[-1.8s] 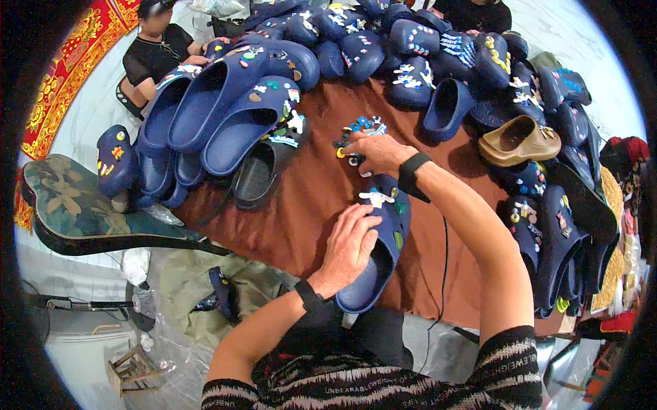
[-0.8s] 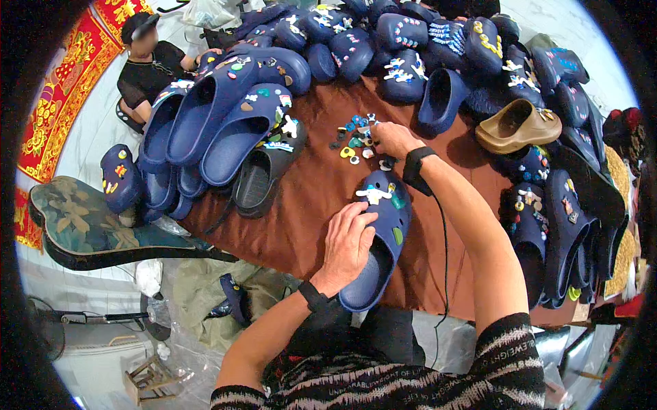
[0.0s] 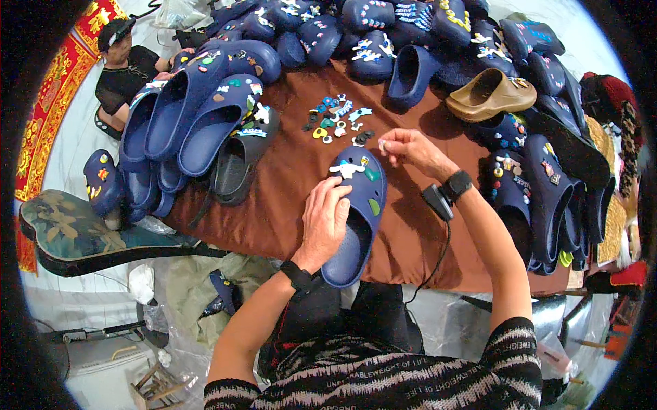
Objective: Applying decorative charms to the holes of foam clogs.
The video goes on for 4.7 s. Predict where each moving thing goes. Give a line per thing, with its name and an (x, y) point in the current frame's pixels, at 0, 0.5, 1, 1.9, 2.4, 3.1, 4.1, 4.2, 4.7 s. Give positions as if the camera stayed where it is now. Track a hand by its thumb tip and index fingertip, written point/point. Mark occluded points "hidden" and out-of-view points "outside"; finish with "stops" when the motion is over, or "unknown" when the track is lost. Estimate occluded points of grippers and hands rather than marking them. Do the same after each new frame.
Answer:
small pink charm: (382, 147) (380, 195) stops
right hand: (383, 143)/(380, 148) (380, 194)/(382, 194) (369, 196)/(386, 199) (355, 124)/(346, 121) (345, 129)/(343, 123) (367, 135)/(368, 142) (364, 162)/(366, 160) (360, 161)/(364, 158) (358, 160)/(358, 156)

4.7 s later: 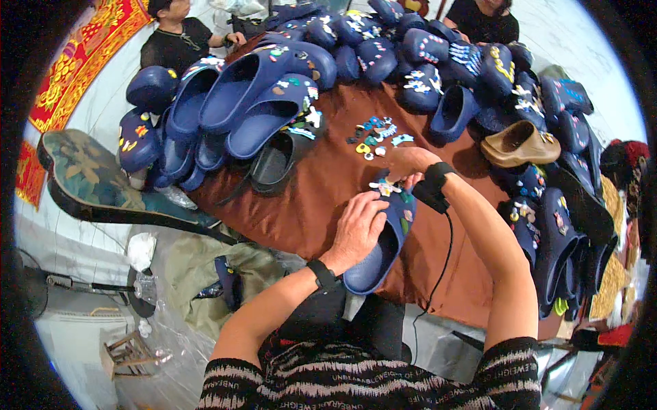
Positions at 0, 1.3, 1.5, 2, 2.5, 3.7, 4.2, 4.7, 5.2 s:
round cream charm: hidden hidden (396, 171) (380, 176) stops
round blue charm: hidden hidden hidden hidden (359, 130) hidden (396, 161) (389, 176) (381, 191)
left hand: (386, 215)/(386, 207) (362, 222)/(364, 207) (366, 221)/(368, 208) (366, 221)/(367, 208) (367, 223)/(369, 209) (370, 223)/(373, 210) (367, 219)/(370, 206) stops
right hand: (397, 182)/(397, 178) (391, 184)/(403, 186) (398, 174)/(408, 180) (382, 152)/(372, 139) (386, 152)/(383, 149) (375, 136)/(357, 136) (404, 169)/(396, 165) (383, 199)/(383, 194) (385, 205)/(379, 177)

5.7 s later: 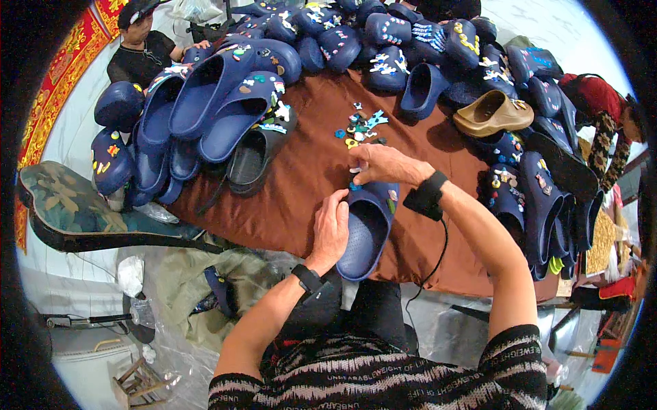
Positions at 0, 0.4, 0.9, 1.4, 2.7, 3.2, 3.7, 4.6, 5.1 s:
navy clog with white figure and green charms: (368, 219) (365, 217) (364, 216) (365, 214) (337, 215) (285, 196) (296, 184) (288, 144) (295, 146)
round blue charm: (354, 187) (353, 187) (352, 188) (354, 186) (298, 156) (298, 156) (298, 156) hidden hidden
left hand: (344, 203)/(346, 192) (342, 202)/(342, 191) (343, 202)/(344, 191) (341, 201)/(341, 185) (315, 212)/(312, 188) (264, 197)/(257, 170) (271, 187)/(269, 160) (264, 147)/(265, 121) (265, 155)/(269, 125)
right hand: (359, 182)/(356, 167) (366, 199)/(363, 187) (362, 213)/(359, 189) (360, 205)/(357, 181) (379, 243)/(394, 208) (388, 249)/(387, 240) (388, 249)/(387, 241) (380, 248)/(379, 240) (470, 242)/(475, 233)

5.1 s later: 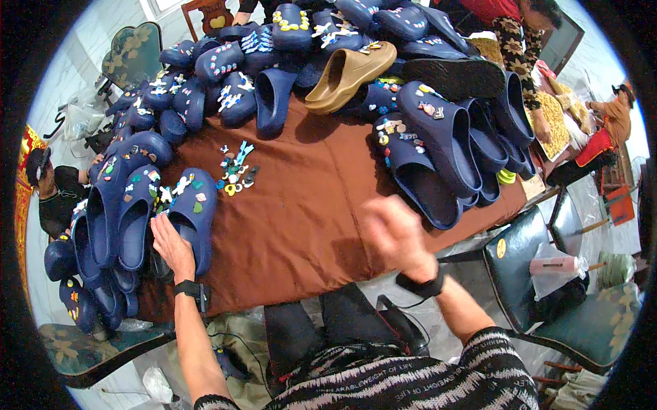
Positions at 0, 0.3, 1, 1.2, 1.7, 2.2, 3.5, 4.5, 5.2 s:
navy clog with pink cartoon charm: (439, 133) (434, 128) (341, 173) (291, 207) (279, 227) stops
left hand: (174, 239)/(161, 215) (169, 238)/(159, 215) (217, 253)/(213, 235) (238, 257)/(235, 242) (280, 248)/(251, 220) stops
right hand: (369, 221)/(367, 209) (445, 152)/(457, 147) (350, 227)/(363, 215) (292, 249)/(305, 239) (293, 211)/(296, 203) (262, 184)/(276, 164) (263, 179)/(266, 170) (271, 156)/(275, 158) (268, 180)/(272, 169)

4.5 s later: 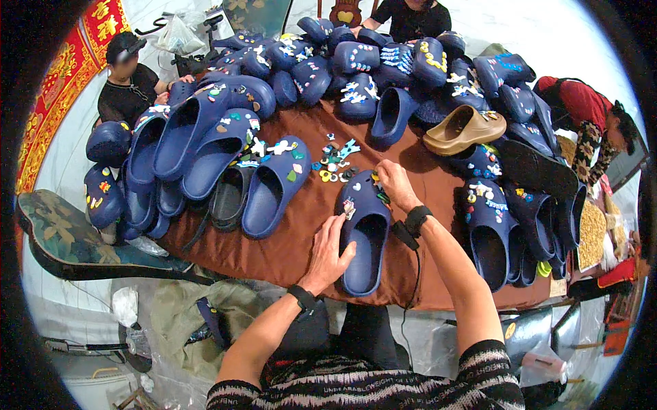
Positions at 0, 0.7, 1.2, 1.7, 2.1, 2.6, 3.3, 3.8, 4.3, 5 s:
navy clog with pink cartoon charm: (363, 232) (362, 235) (362, 234) (360, 233) (361, 235) (363, 233) (358, 239) (362, 235) (360, 233) (338, 242)
left hand: (352, 245)/(342, 215) (355, 246)/(343, 214) (353, 246)/(341, 215) (351, 246)/(339, 215) (352, 246)/(335, 214) (354, 245)/(331, 212) (350, 246)/(333, 213) (349, 245)/(337, 217) (345, 243)/(338, 217) (319, 244)/(326, 216)
right hand: (377, 166)/(378, 170) (364, 185)/(371, 177) (379, 181)/(379, 178) (352, 151)/(351, 146) (347, 196)/(349, 187) (338, 212)/(345, 205) (342, 186)/(340, 186) (334, 190)/(339, 181) (364, 173)/(365, 173) (362, 172)/(362, 172)

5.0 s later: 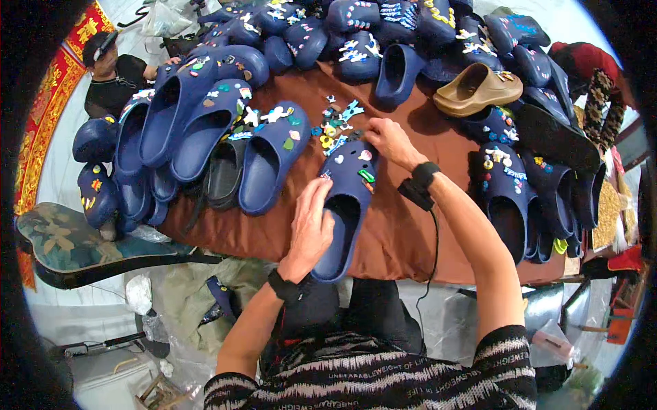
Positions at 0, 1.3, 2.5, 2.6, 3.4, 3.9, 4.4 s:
navy clog with pink cartoon charm: (343, 210) (330, 212) stops
dark green charm: (366, 175) (365, 163) (383, 156) (376, 142) hidden hidden hidden
orange bar charm: (369, 187) (369, 187) (369, 187) (369, 187) (371, 162) (373, 150) hidden
left hand: (323, 213)/(328, 182) (308, 223)/(312, 190) unknown
right hand: (366, 132)/(367, 131) (354, 161)/(360, 174) (369, 157)/(359, 176) (360, 142)/(356, 164) (342, 181)/(349, 170) (373, 142)/(368, 143) (346, 111)/(338, 106)

